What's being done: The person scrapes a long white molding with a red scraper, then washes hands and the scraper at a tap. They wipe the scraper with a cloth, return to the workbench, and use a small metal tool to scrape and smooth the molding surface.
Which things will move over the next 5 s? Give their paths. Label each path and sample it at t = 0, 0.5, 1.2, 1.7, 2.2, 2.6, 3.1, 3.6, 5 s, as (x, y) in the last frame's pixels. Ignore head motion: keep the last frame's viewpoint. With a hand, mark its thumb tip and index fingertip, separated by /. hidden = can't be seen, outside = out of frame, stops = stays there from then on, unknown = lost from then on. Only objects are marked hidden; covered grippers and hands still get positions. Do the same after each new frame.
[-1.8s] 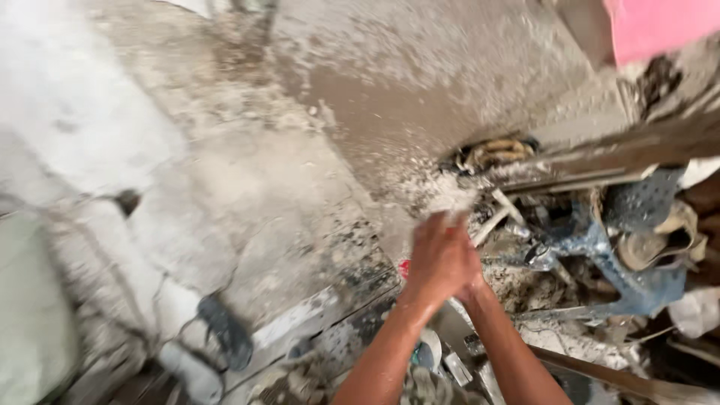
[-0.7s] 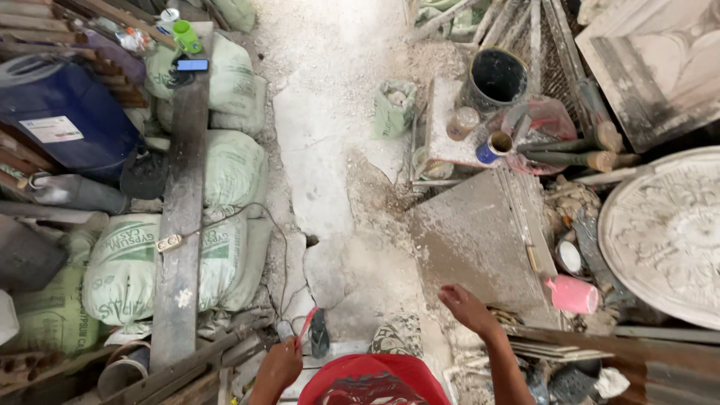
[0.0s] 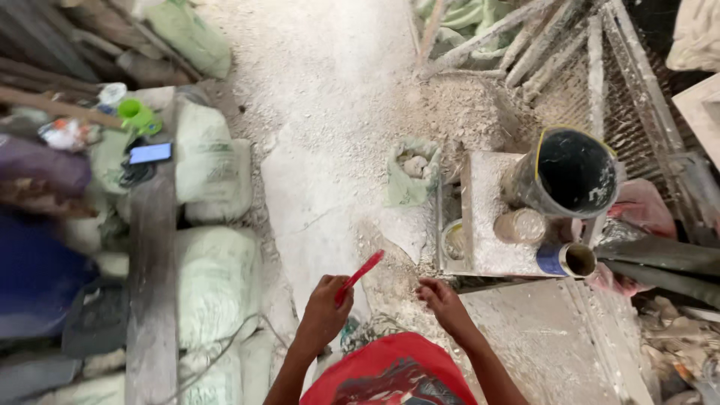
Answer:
red plastic scraper: (359, 276) (334, 81) outside outside outside outside outside outside outside
left hand: (348, 294)/(348, 285) (328, 102)/(327, 92) outside outside outside outside outside outside outside
right hand: (420, 288)/(413, 283) (426, 127)/(421, 128) outside outside outside outside outside outside outside

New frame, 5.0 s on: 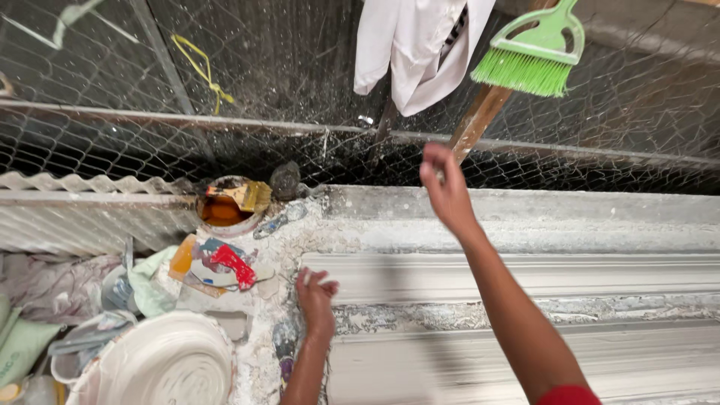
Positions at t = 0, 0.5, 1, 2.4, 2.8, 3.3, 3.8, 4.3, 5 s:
white cloth: (419, 51) (420, 27) (427, 344) outside outside outside outside outside outside
left hand: (316, 273)/(306, 264) (335, 278)/(346, 271) (417, 303)/(436, 299) outside outside outside outside outside outside
right hand: (421, 164)/(428, 148) (433, 67)/(432, 49) outside/(461, 393) outside outside outside outside outside outside

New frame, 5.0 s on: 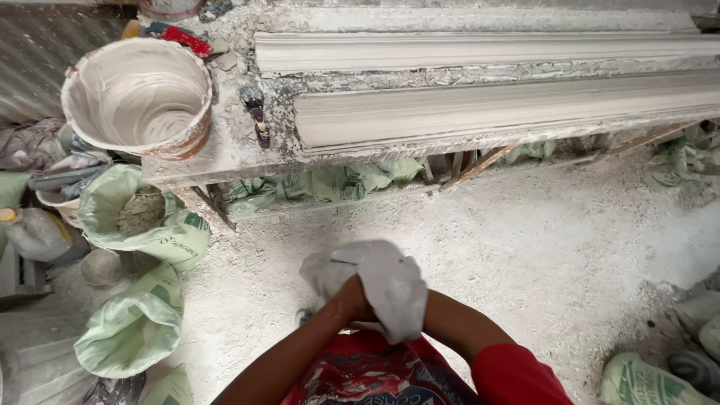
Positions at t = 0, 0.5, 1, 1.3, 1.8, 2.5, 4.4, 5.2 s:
white cloth: (371, 283) (321, 262) (240, 251) (335, 221) (336, 180) (280, 221) outside outside
metal putty knife with purple handle: (257, 114) (257, 114) (257, 114) (257, 114) (257, 114) (257, 114) hidden (242, 120)
left hand: (400, 273)/(397, 266) (330, 229)/(329, 219) (343, 131)/(349, 115) (336, 146)/(342, 127) (253, 231)/(298, 198) (265, 107)/(277, 83) outside (254, 132)/(240, 128)
right hand: (345, 310)/(336, 307) (380, 248)/(373, 236) (292, 248)/(286, 236) (313, 220)/(305, 208) (322, 148)/(309, 127) (282, 147)/(271, 139) (378, 81)/(373, 86) (396, 130)/(389, 116)

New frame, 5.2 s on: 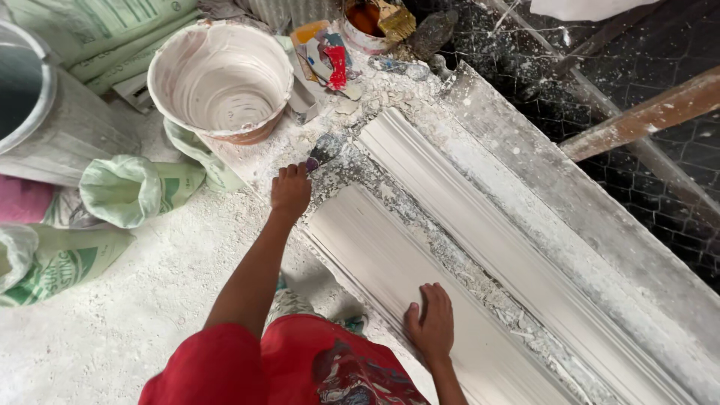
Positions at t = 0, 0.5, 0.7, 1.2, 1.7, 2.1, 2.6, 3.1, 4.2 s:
metal putty knife with purple handle: (315, 160) (265, 199) (269, 202) (229, 235) (264, 212) (269, 214) (203, 276) (307, 225) (324, 227)
left hand: (308, 178)/(303, 164) (257, 210)/(251, 198) (261, 215)/(258, 200) (219, 250)/(217, 245) (268, 225)/(267, 222) (278, 219)/(269, 224) (203, 284)/(205, 288) (287, 252)/(299, 227) (307, 250)/(310, 240)
right hand: (414, 304)/(425, 287) (404, 283)/(409, 269) (361, 252)/(360, 236) (337, 218)/(343, 203) (336, 219)/(345, 203) (336, 218)/(344, 203) (335, 221)/(338, 204) (328, 204)/(336, 206) (326, 225)/(331, 201)

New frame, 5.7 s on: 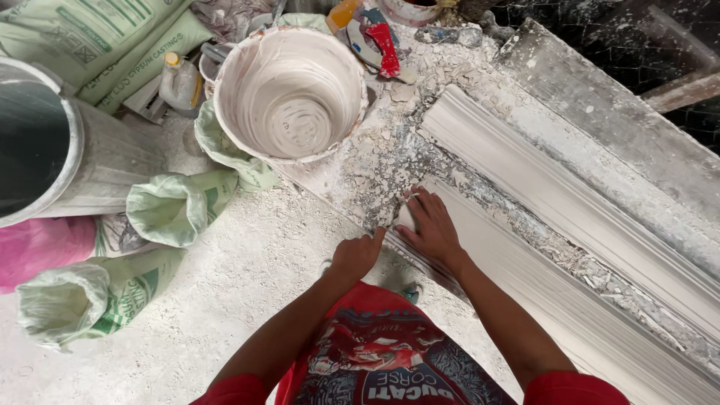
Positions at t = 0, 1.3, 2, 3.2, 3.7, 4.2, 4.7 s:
metal putty knife with purple handle: (386, 228) (395, 225) (399, 218) (396, 224) (397, 215) (396, 224) (396, 213)
left hand: (373, 245)/(377, 229) (383, 244)/(385, 230) (384, 241)/(390, 227) (384, 242)/(384, 231) (390, 234)/(389, 226) (386, 241)/(385, 231) (387, 231)/(387, 219)

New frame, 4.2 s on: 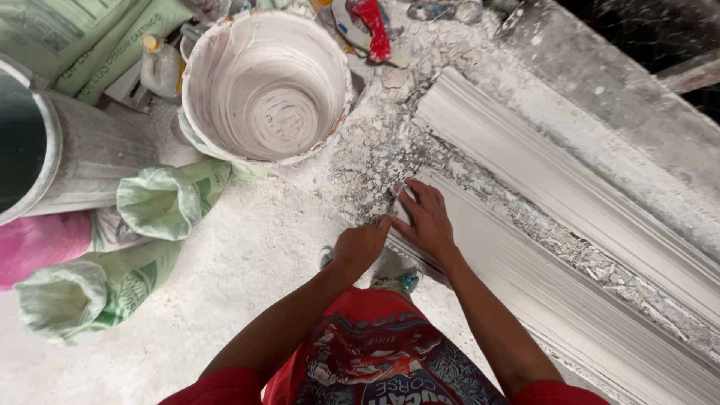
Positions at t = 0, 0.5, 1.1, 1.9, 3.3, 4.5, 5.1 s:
metal putty knife with purple handle: (388, 215) (388, 203) (394, 209) (394, 207) (364, 218) (351, 224) (327, 198)
left hand: (378, 233)/(377, 222) (378, 223)/(379, 210) (386, 233)/(388, 223) (388, 232)/(387, 224) (357, 244)/(359, 218) (358, 249)/(342, 227) (323, 217)/(313, 201)
right hand: (393, 222)/(397, 190) (389, 220)/(399, 188) (395, 221)/(398, 190) (395, 220)/(398, 188) (393, 195)/(400, 181) (381, 174)/(390, 183) (397, 188)/(407, 195)

